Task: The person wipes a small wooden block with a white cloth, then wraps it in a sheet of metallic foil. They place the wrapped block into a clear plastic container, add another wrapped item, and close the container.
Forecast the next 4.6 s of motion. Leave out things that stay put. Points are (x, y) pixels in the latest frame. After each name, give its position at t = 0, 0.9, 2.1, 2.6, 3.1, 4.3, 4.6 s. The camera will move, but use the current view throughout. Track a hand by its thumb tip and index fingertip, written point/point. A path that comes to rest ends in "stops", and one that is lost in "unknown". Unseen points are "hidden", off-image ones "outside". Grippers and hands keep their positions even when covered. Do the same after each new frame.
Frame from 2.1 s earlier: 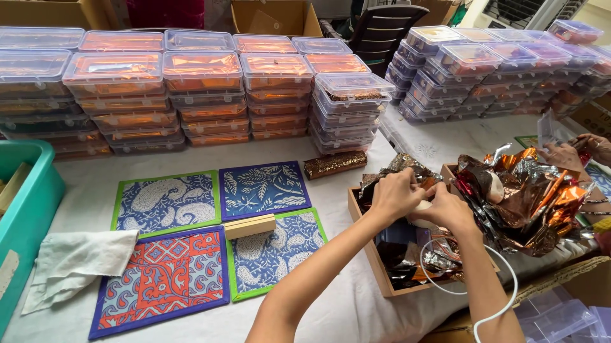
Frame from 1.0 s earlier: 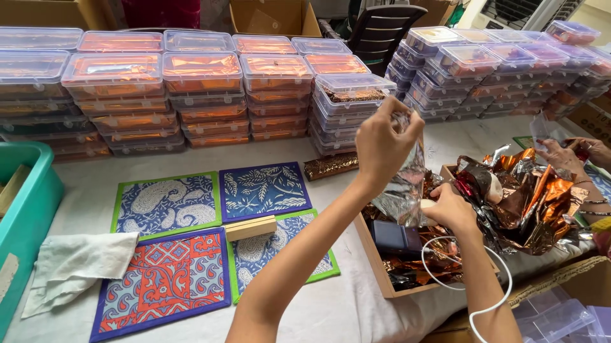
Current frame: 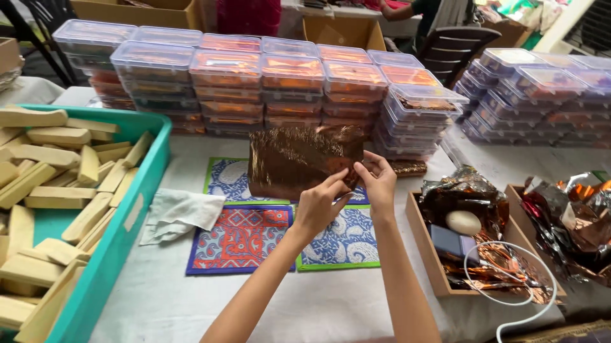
copper and silver foil sheet: (305, 162) (273, 177) (303, 184) (315, 193) (323, 192) (313, 193) (310, 197)
small stack of wooden blocks: (322, 207) (322, 207) (341, 191) (362, 181) (354, 193) (330, 212) (327, 211)
left hand: (351, 197)/(344, 192) (276, 175)/(279, 172) (302, 183)/(320, 186) (302, 187)/(306, 196) (304, 206)/(275, 177) (320, 223)/(321, 205) (319, 227)/(312, 211)
right hand: (358, 162)/(365, 151) (310, 207)/(321, 182) (353, 182)/(334, 187) (373, 176)/(351, 177) (351, 190)/(353, 192) (335, 225)/(329, 206) (331, 225)/(329, 204)

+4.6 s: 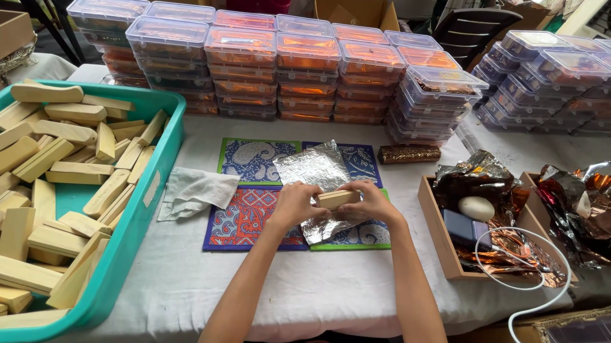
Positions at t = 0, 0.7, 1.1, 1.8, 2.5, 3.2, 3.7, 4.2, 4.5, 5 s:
copper and silver foil sheet: (319, 183) (326, 177) (330, 175) (329, 179) (328, 175) (327, 178) (328, 179) (329, 173) stops
left hand: (328, 214)/(321, 198) (324, 196)/(317, 187) (323, 213)/(322, 192) (328, 231)/(329, 223) (332, 204)/(327, 195) (320, 201)/(318, 196) (332, 219)/(323, 202) (329, 210)/(326, 194) (330, 205)/(324, 192) (328, 205)/(317, 194)
right hand: (340, 212)/(339, 191) (335, 213)/(338, 198) (337, 215)/(337, 190) (340, 218)/(338, 194) (338, 217)/(334, 191) (337, 211)/(335, 197) (338, 208)/(336, 196) (340, 194)/(340, 180) (338, 212)/(332, 191) (338, 207)/(337, 192)

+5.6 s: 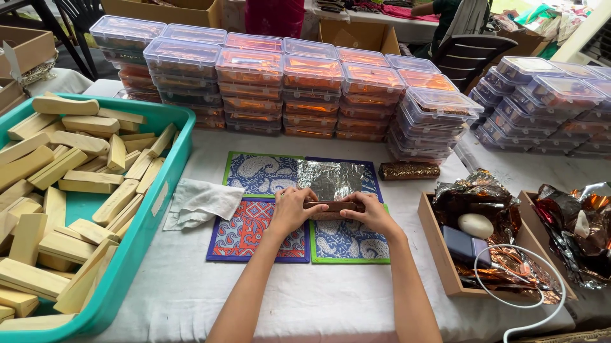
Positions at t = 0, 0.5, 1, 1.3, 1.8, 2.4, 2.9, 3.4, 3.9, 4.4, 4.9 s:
copper and silver foil sheet: (330, 187) (331, 192) (332, 190) (331, 189) (332, 194) (329, 196) (328, 197) (327, 203) (331, 202) (334, 204) (333, 207)
left hand: (327, 209)/(314, 201) (324, 207)/(307, 203) (330, 225)/(327, 201) (327, 223)/(324, 200) (330, 218)/(322, 202) (324, 220)/(320, 201) (324, 211)/(311, 203) (320, 210)/(306, 205) (329, 206)/(319, 196) (328, 219)/(320, 204) (329, 213)/(319, 205)
right hand: (340, 214)/(342, 203) (341, 216)/(345, 205) (341, 216)/(345, 205) (342, 215)/(345, 202) (340, 226)/(334, 201) (340, 222)/(339, 192) (338, 215)/(342, 201) (337, 210)/(342, 200) (336, 207)/(339, 199) (332, 217)/(334, 190) (336, 222)/(333, 200)

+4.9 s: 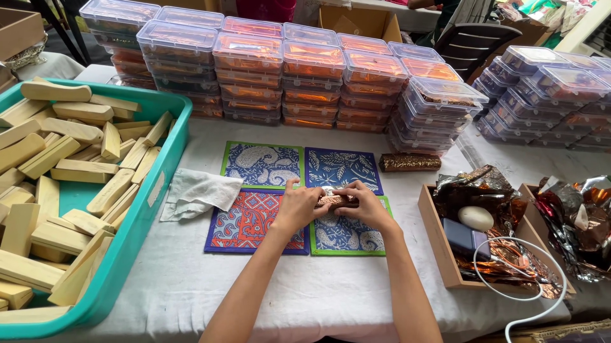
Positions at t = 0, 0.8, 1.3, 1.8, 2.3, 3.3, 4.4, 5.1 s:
copper and silver foil sheet: (333, 199) (329, 199) (335, 199) (335, 177) (334, 182) (345, 194) (352, 177) (425, 156)
left hand: (329, 205)/(319, 197) (322, 191)/(314, 194) (327, 215)/(329, 188) (329, 195)/(319, 182) (334, 185)/(332, 179) (335, 202)/(344, 181) (331, 194)/(329, 173) (411, 173)/(405, 157)
right hand: (336, 214)/(333, 192) (336, 203)/(339, 194) (336, 197)/(342, 192) (366, 176)/(361, 166) (343, 183)/(339, 176) (351, 184)/(344, 183) (391, 176)/(378, 176) (316, 204)/(317, 202)

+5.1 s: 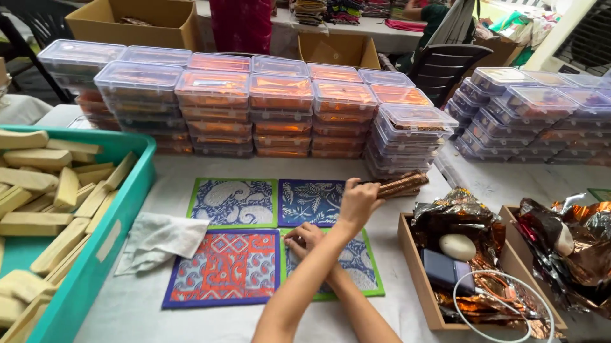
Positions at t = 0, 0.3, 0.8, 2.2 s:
copper and silver foil sheet: (397, 185) (399, 191) (403, 198) (388, 199)
left hand: (385, 202)/(378, 185) (380, 196)/(381, 194) (390, 208)/(381, 196) (310, 205)/(311, 200)
right hand: (286, 241)/(288, 238) (286, 237)/(288, 237) (288, 235)/(289, 235) (289, 237)/(293, 227)

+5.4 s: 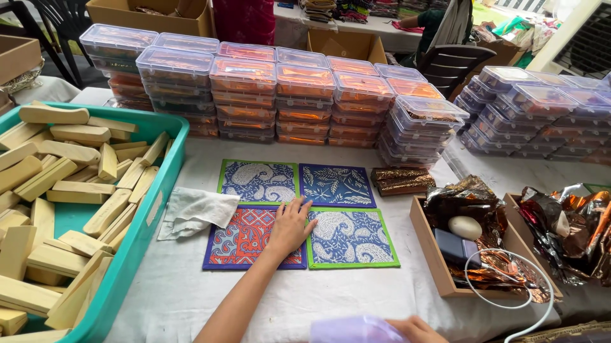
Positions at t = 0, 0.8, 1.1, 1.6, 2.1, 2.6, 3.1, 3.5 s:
clear plastic hinged container: (355, 332) (311, 202) (316, 199) (316, 198) (320, 200) (312, 211) (321, 206) (319, 208)
left hand: (316, 220)/(308, 198) (307, 219)/(294, 187) (302, 221)/(304, 200) (304, 209)/(302, 199) (307, 201)/(304, 195) (284, 185)/(276, 188) (305, 216)/(290, 182) (305, 216)/(289, 181)
right hand: (392, 338)/(382, 317) (314, 232)/(325, 184) (326, 223)/(343, 180) (330, 215)/(343, 180) (335, 214)/(354, 177) (330, 234)/(346, 181) (335, 234)/(355, 178) (336, 236)/(347, 184)

